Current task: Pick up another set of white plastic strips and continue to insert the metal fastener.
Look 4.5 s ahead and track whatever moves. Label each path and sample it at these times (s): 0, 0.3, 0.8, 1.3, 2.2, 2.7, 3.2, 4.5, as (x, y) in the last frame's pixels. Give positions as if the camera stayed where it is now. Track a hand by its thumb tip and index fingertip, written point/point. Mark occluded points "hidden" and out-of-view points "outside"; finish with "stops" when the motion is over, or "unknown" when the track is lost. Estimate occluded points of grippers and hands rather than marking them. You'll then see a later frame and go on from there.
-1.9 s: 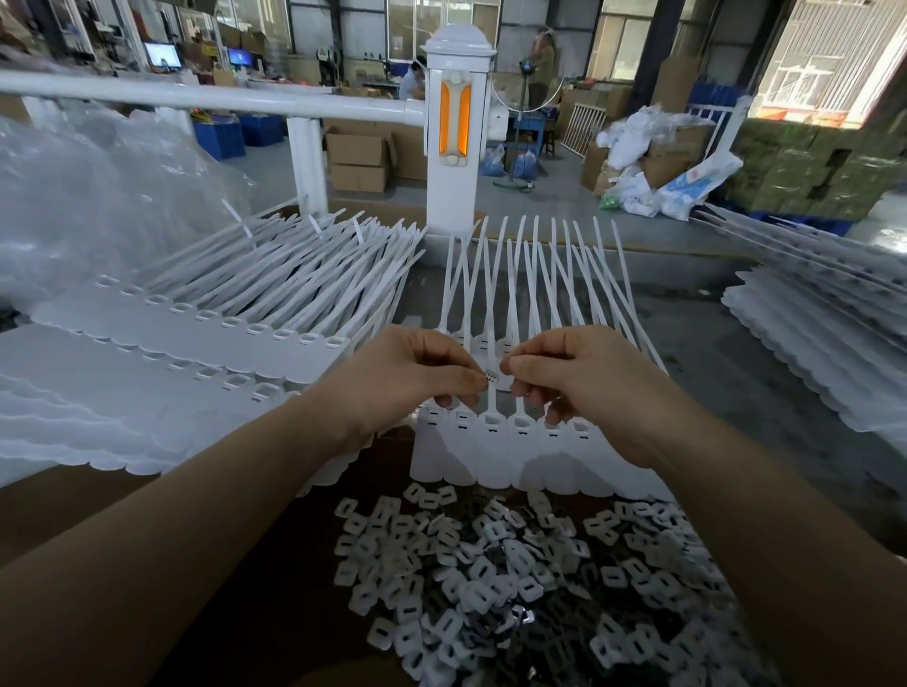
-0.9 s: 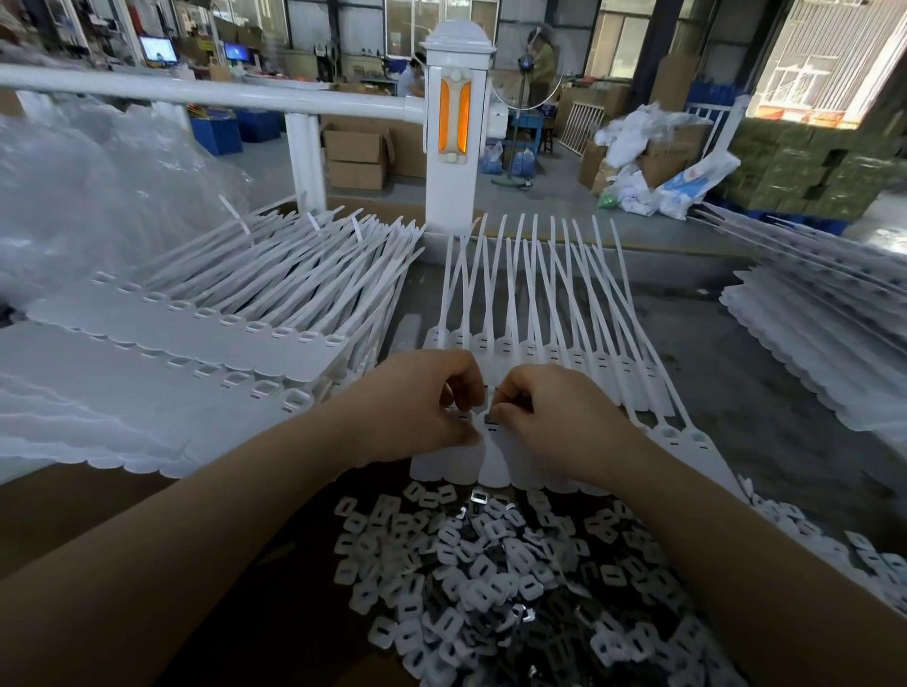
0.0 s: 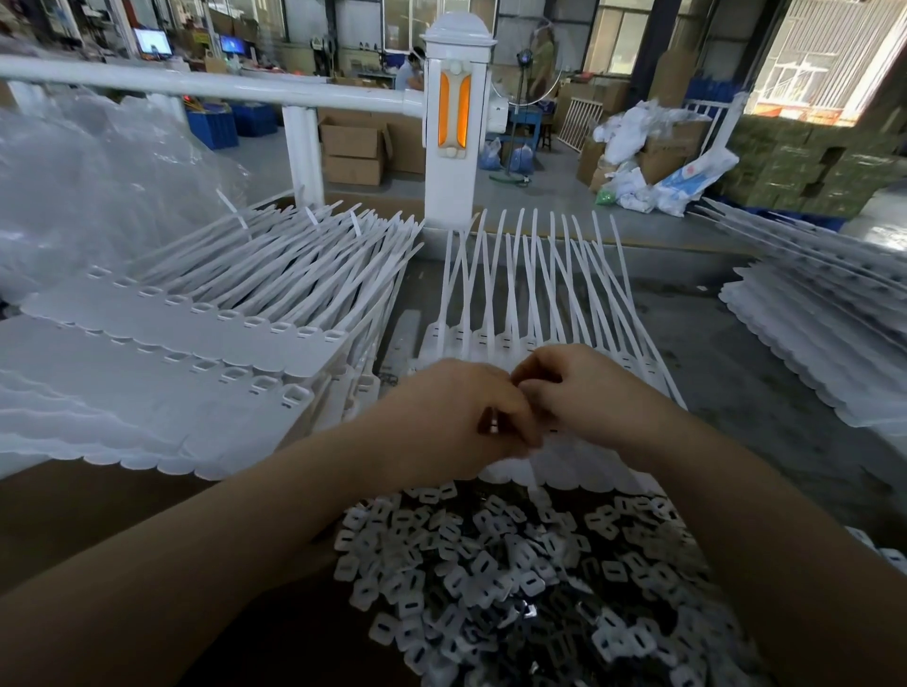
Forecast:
white plastic seal strip set: (550, 448) (559, 451) (559, 451) (559, 451) (527, 437) (495, 441) stops
small white plastic cap: hidden hidden (526, 496) (505, 383) (492, 389) hidden hidden hidden
left hand: (526, 444)/(545, 441) (550, 492)/(571, 494) (535, 485)/(536, 482) (499, 382)/(502, 387) (488, 381)/(491, 388) (459, 381)/(453, 393) (458, 392)/(448, 403) (465, 428)/(480, 424)
right hand: (518, 383)/(503, 387) (515, 382)/(501, 389) (511, 376)/(501, 383) (514, 356)/(503, 366) (519, 385)/(509, 372) (488, 420)/(464, 380) stops

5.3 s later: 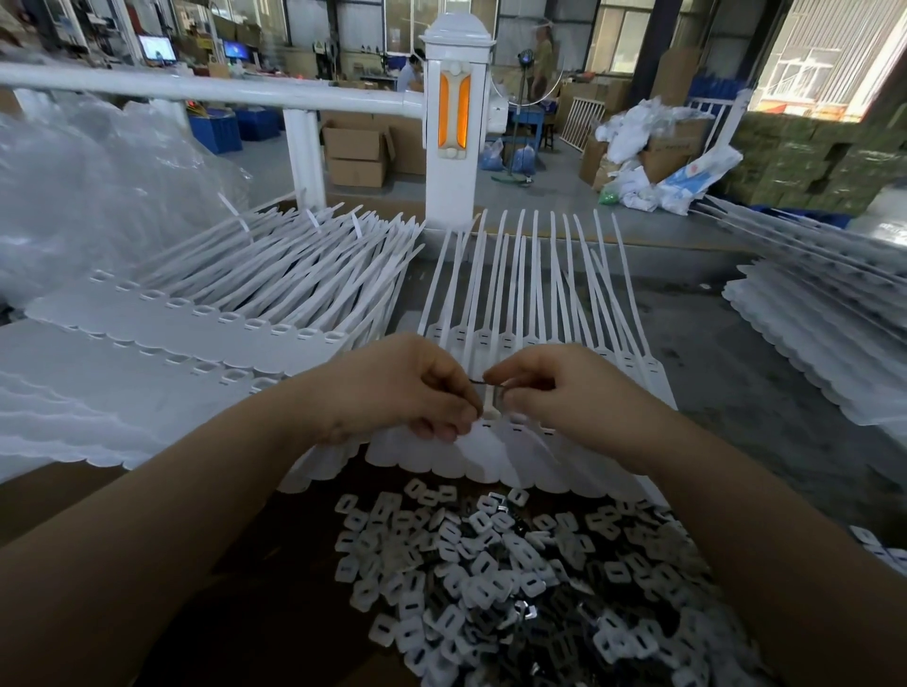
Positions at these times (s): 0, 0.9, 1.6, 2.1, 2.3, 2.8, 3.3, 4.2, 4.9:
white plastic seal strip set: (503, 442) (503, 442) (505, 443) (503, 446) (503, 446) (508, 445) (518, 448) (543, 454) (516, 446)
small metal fastener: (478, 382) (484, 383) (488, 405) (485, 415) (486, 416) hidden hidden hidden hidden
small white plastic cap: hidden hidden hidden hidden hidden hidden (519, 496) (517, 497) (492, 380)
left hand: (472, 416)/(482, 415) (472, 393)/(475, 370) (472, 415)/(477, 389) (469, 410)/(490, 406) (479, 409)/(495, 410) (473, 415)/(497, 416) (500, 435)/(521, 430) (528, 481)/(529, 481) (485, 376)/(490, 382)
right hand: (502, 393)/(479, 373) (489, 382)/(483, 387) (487, 399)/(490, 403) (481, 410)/(488, 409) (490, 406)/(487, 407) (498, 396)/(489, 399) (504, 390)/(494, 394) (507, 389)/(495, 396) (497, 376)/(495, 386)

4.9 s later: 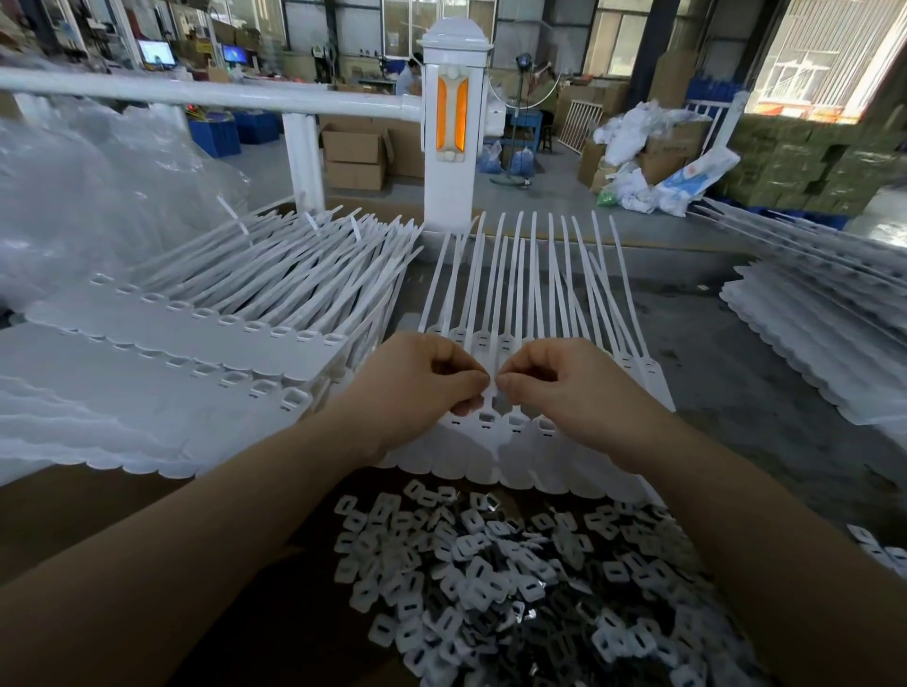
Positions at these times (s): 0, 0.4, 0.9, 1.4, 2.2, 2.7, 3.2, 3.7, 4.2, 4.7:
white plastic seal strip set: (516, 445) (516, 443) (517, 442) (514, 447) (515, 385) (518, 389) (506, 471) (509, 444) stops
small white plastic cap: (492, 380) (492, 408) (494, 410) hidden hidden hidden hidden hidden hidden hidden
small metal fastener: hidden hidden hidden hidden hidden (463, 515) (476, 453) (487, 388) (488, 395) (485, 380)
left hand: (484, 376)/(489, 382) (491, 396)/(488, 399) (491, 398)/(498, 397) (480, 418)/(493, 419) (467, 419)/(486, 424) (465, 423)/(486, 424) (473, 419)/(487, 422) (485, 386)/(492, 390) (488, 399)/(493, 397) (485, 386)/(487, 385)
right hand: (497, 375)/(494, 386) (499, 399)/(497, 399) (505, 392)/(498, 396) (500, 395)/(495, 400) (454, 519)/(443, 498) (456, 518)/(452, 500) (472, 453)/(470, 447) (487, 395)/(490, 386) (477, 404)/(490, 393) (494, 371)/(490, 375)

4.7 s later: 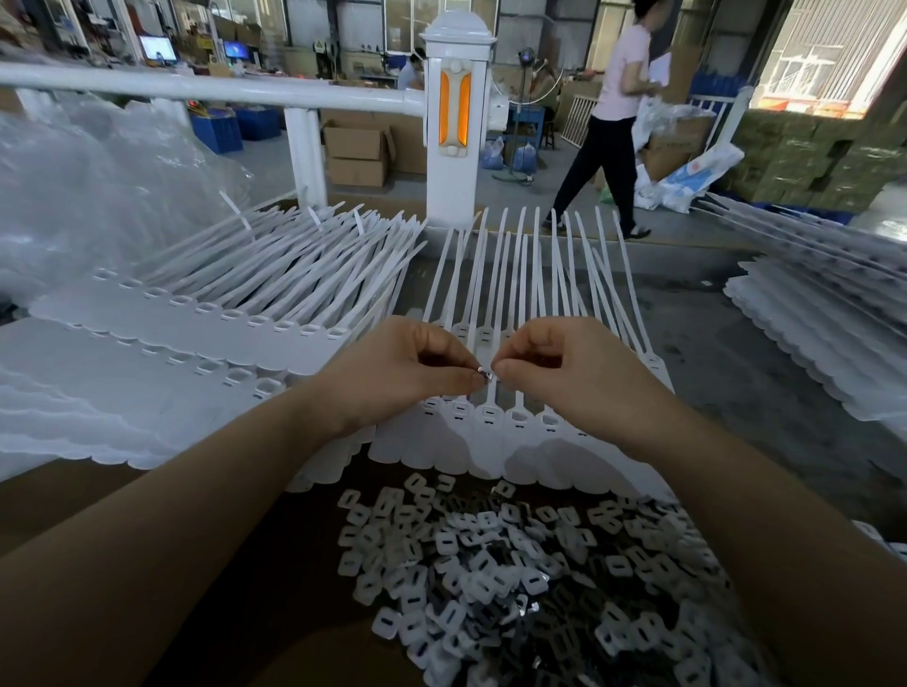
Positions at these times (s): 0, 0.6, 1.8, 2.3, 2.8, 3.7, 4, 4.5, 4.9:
white plastic seal strip set: (510, 438) (510, 438) (518, 441) (537, 443) (523, 442) stops
small metal fastener: (486, 374) (492, 378) (521, 414) hidden hidden hidden hidden hidden hidden
small white plastic cap: hidden (504, 488) (504, 488) (515, 489) (514, 385) (523, 411) (520, 413) hidden hidden
left hand: (486, 380)/(488, 379) (491, 377)/(494, 381) (499, 432)/(499, 406) (518, 488)/(534, 479) (510, 401)/(514, 407) (502, 426)/(494, 406) (502, 427)/(495, 410) (500, 423)/(533, 403) (508, 425)/(544, 404)
right hand: (496, 365)/(491, 369) (492, 373)/(493, 388) (526, 405)/(515, 407) (531, 402)/(519, 399) (526, 383)/(512, 379) (524, 397)/(526, 410) (516, 402)/(520, 411) (540, 389)/(528, 400) (531, 388)/(521, 393)

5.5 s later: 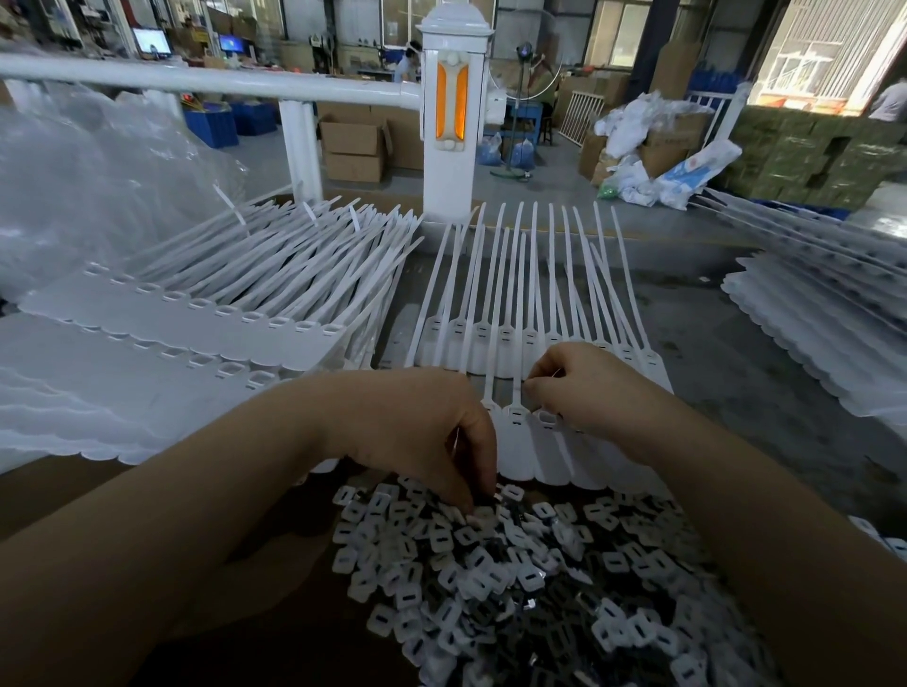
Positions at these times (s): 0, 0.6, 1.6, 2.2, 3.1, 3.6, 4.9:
white plastic seal strip set: (520, 441) (520, 441) (516, 438) (525, 440) (529, 441) (540, 444) (530, 446)
small metal fastener: hidden (493, 406) (516, 389) (535, 410) (532, 412) hidden hidden
small white plastic cap: hidden hidden hidden (511, 492) (511, 492) (517, 496) (535, 413)
left hand: (478, 502)/(498, 492) (483, 405)/(494, 405) (504, 440)/(492, 391) (491, 438)/(463, 401) (522, 449)/(526, 429) (522, 484)/(533, 486) (511, 422)/(517, 410)
right hand: (524, 381)/(521, 391) (510, 366)/(507, 372) (518, 386)/(516, 394) (542, 404)/(541, 416) (537, 401)/(530, 409) (540, 393)/(530, 402) (539, 404)/(552, 413)

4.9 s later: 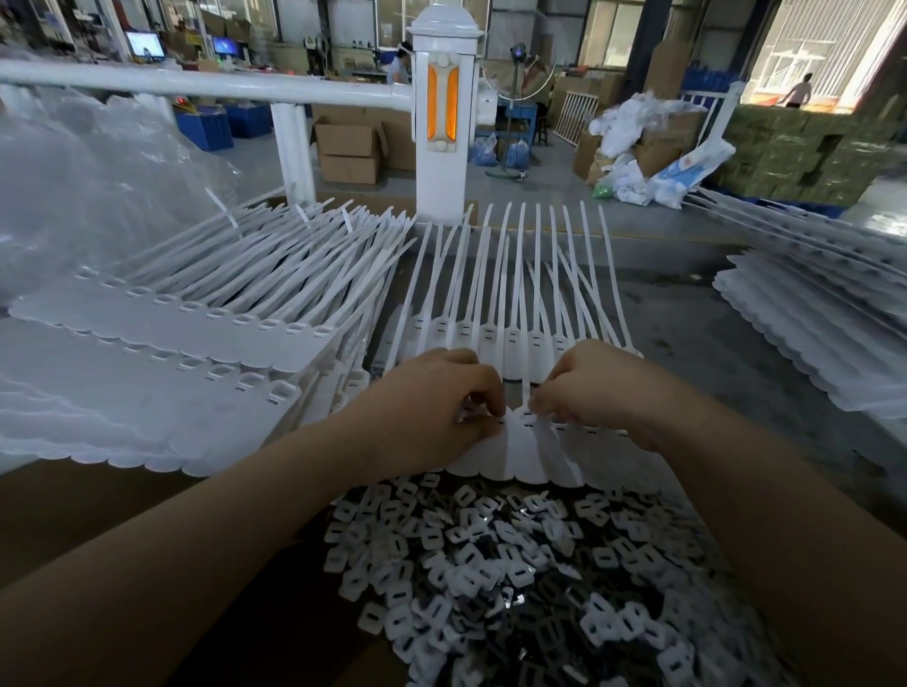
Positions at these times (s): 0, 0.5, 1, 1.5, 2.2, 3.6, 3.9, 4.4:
small metal fastener: hidden hidden hidden hidden (500, 507) (497, 397) (507, 391) (557, 407)
left hand: (503, 420)/(508, 408) (496, 423)/(532, 396) (514, 418)/(545, 402) (509, 505)/(517, 494) (507, 504)/(499, 496) (495, 394)/(487, 363) (504, 406)/(498, 372) (518, 455)/(513, 396)
right hand: (531, 402)/(544, 411) (543, 395)/(542, 408) (548, 385)/(541, 403) (552, 386)/(546, 404) (551, 385)/(541, 403) (496, 397)/(499, 407) (504, 395)/(510, 407) (566, 406)/(570, 414)

